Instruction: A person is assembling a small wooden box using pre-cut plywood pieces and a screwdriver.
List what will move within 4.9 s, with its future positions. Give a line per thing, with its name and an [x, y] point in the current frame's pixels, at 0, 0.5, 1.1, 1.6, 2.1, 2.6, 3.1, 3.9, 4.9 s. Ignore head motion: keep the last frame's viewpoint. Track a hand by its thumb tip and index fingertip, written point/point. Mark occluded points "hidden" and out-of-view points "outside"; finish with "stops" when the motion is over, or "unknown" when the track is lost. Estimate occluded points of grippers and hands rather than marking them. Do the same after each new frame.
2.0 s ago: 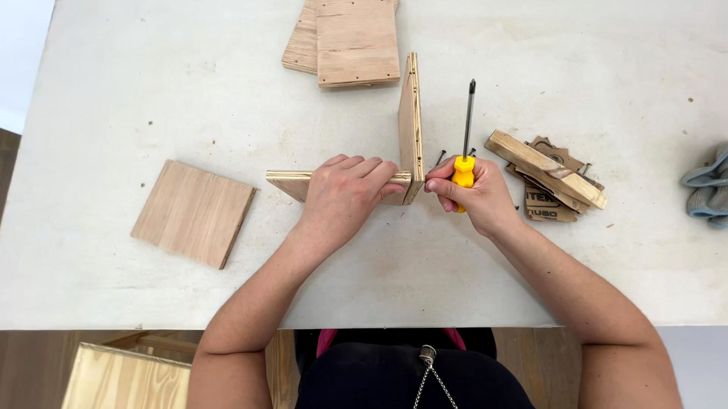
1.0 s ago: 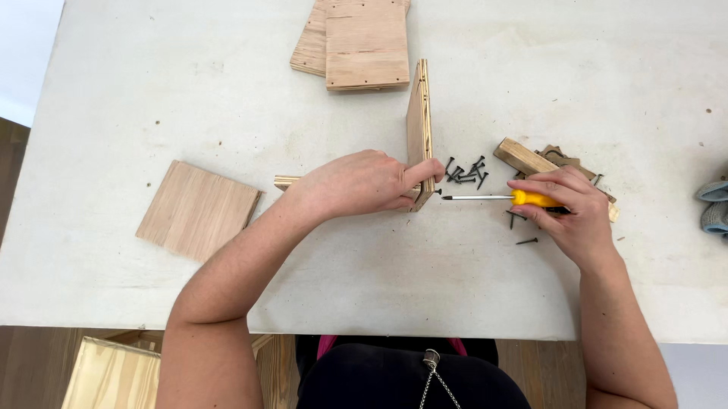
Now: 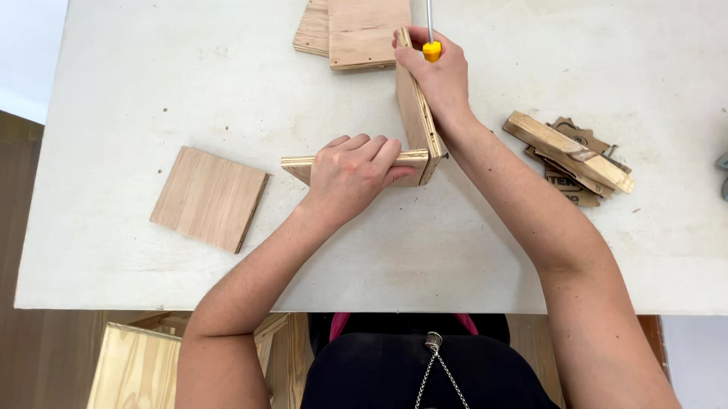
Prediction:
yellow-handled screwdriver: [431, 47] [440, 49] [496, 132] [497, 134] [497, 134] [497, 134] [497, 134] [497, 134] [522, 129]
left hand: [419, 165]/[379, 162] [429, 164]/[388, 162] [370, 177]/[322, 135] [351, 179]/[321, 171] [344, 176]/[311, 171] [346, 174]/[311, 162] [414, 169]/[396, 156] [425, 163]/[392, 168] [407, 165]/[434, 146]
right hand: [400, 54]/[393, 41] [448, 33]/[426, 28] [472, 124]/[480, 95] [435, 17]/[405, 68] [440, 22]/[413, 64] [431, 26]/[405, 66] [434, 24]/[410, 60] [434, 20]/[416, 57] [544, 140]/[555, 122]

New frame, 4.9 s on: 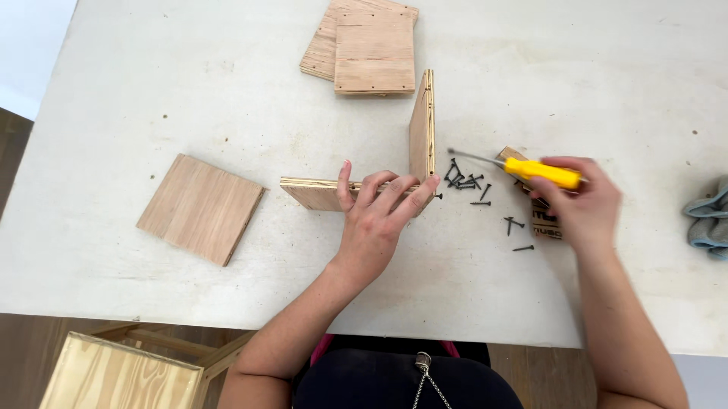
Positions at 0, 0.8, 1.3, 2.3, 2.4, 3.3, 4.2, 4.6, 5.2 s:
yellow-handled screwdriver: [514, 167] [516, 199] [518, 204] [514, 206] [514, 204] [516, 211] [518, 202] [519, 198] [523, 198]
left hand: [406, 192]/[434, 177] [404, 185]/[431, 174] [418, 190]/[411, 185] [407, 198]/[411, 184] [408, 196]/[409, 190] [407, 191]/[422, 165] [384, 193]/[432, 180] [380, 193]/[433, 181] [377, 192]/[431, 180]
right hand: [532, 179]/[543, 163] [561, 197]/[555, 190] [558, 199]/[549, 196] [587, 194]/[543, 206] [567, 197]/[544, 202] [570, 197]/[550, 206] [556, 216]/[569, 205] [555, 214]/[571, 190] [564, 207]/[571, 195]

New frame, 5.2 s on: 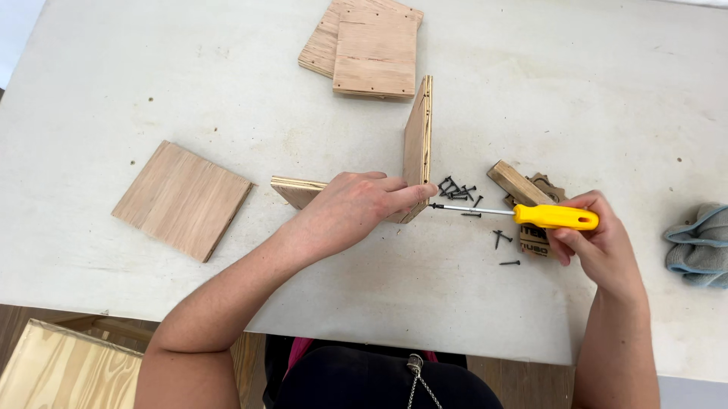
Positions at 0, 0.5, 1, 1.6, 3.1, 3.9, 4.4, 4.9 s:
yellow-handled screwdriver: [518, 214] [512, 219] [512, 219] [507, 210] [508, 207] [502, 210] [504, 209] [508, 210]
left hand: [373, 197]/[429, 189] [372, 199]/[432, 187] [371, 197]/[429, 184] [377, 196]/[427, 183] [378, 193]/[431, 178] [378, 196]/[427, 179] [390, 198]/[429, 180] [371, 195]/[426, 181]
right hand: [557, 226]/[564, 214] [554, 216]/[543, 222] [557, 221]/[549, 221] [532, 233]/[551, 194] [562, 204]/[544, 203] [539, 227]/[552, 206] [539, 226]/[544, 205] [540, 224]/[557, 208]

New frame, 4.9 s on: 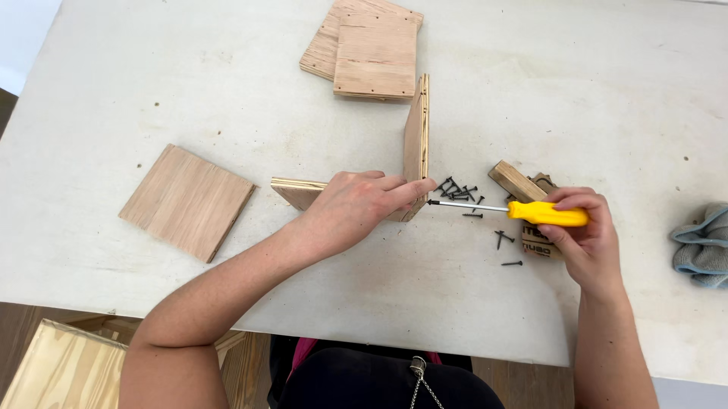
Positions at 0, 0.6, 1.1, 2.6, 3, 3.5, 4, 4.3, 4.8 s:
left hand: [373, 196]/[428, 182] [395, 195]/[428, 178] [378, 189]/[430, 174] [417, 202]/[388, 193] [415, 198]/[388, 193] [415, 200]/[386, 191] [415, 197]/[388, 192] [417, 199]/[385, 190] [396, 186]/[391, 185]
right hand: [544, 225]/[561, 208] [545, 222]/[558, 204] [546, 210]/[562, 188] [555, 204]/[558, 190] [552, 206]/[547, 191] [542, 220]/[557, 195] [539, 205]/[542, 213] [535, 219]/[546, 196] [544, 217]/[579, 205]

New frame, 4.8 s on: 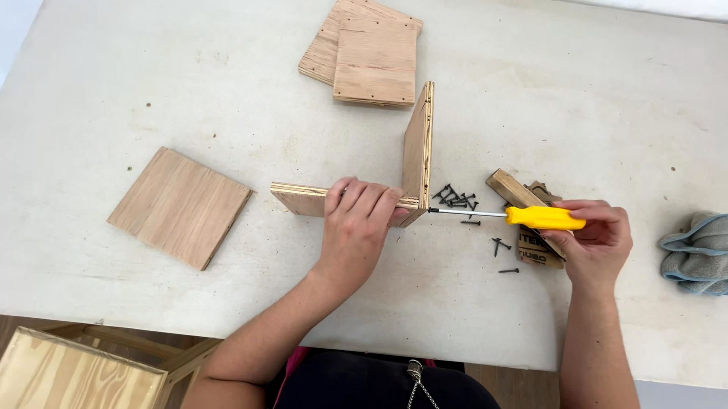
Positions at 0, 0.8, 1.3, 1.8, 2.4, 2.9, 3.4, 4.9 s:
yellow-handled screwdriver: [510, 215] [503, 228] [507, 218] [501, 221] [502, 218] [493, 225] [504, 224] [526, 227]
left hand: [403, 199]/[398, 198] [407, 199]/[403, 199] [408, 206]/[401, 195] [403, 193]/[396, 195] [411, 194]/[395, 199] [409, 198]/[394, 200] [407, 198]/[394, 199] [420, 221]/[416, 183]
right hand: [545, 229]/[579, 217] [546, 221]/[527, 230] [535, 232]/[554, 214] [535, 237]/[526, 217] [529, 234]/[533, 212] [521, 225]/[506, 224] [522, 244]/[533, 218] [558, 239]/[540, 227]

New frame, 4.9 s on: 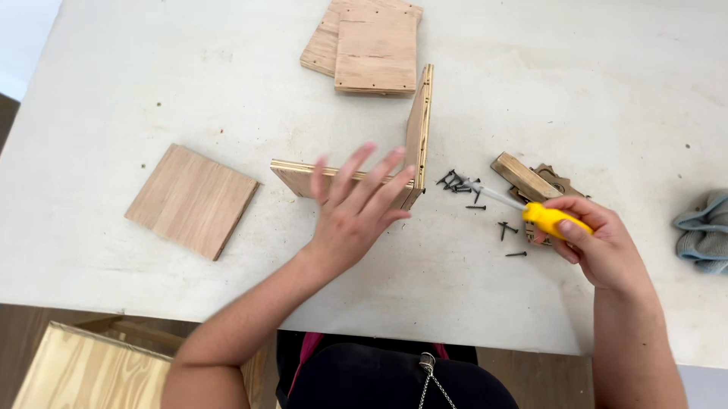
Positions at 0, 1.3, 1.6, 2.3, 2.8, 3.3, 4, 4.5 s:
yellow-handled screwdriver: [529, 211] [481, 214] [480, 212] [478, 212] [477, 212] [476, 211] [514, 208] [509, 207]
left hand: [419, 206]/[413, 168] [321, 198]/[322, 183] [319, 203]/[321, 186] [320, 203]/[323, 185] [321, 202]/[323, 185] [322, 202]/[321, 188] [304, 195]/[315, 168] [271, 169]/[302, 163]
right hand: [561, 221]/[543, 211] [496, 228]/[503, 206] [495, 226]/[501, 203] [492, 225]/[497, 202] [492, 223]/[497, 202] [493, 220]/[494, 201] [539, 226]/[551, 208] [532, 224]/[545, 209]

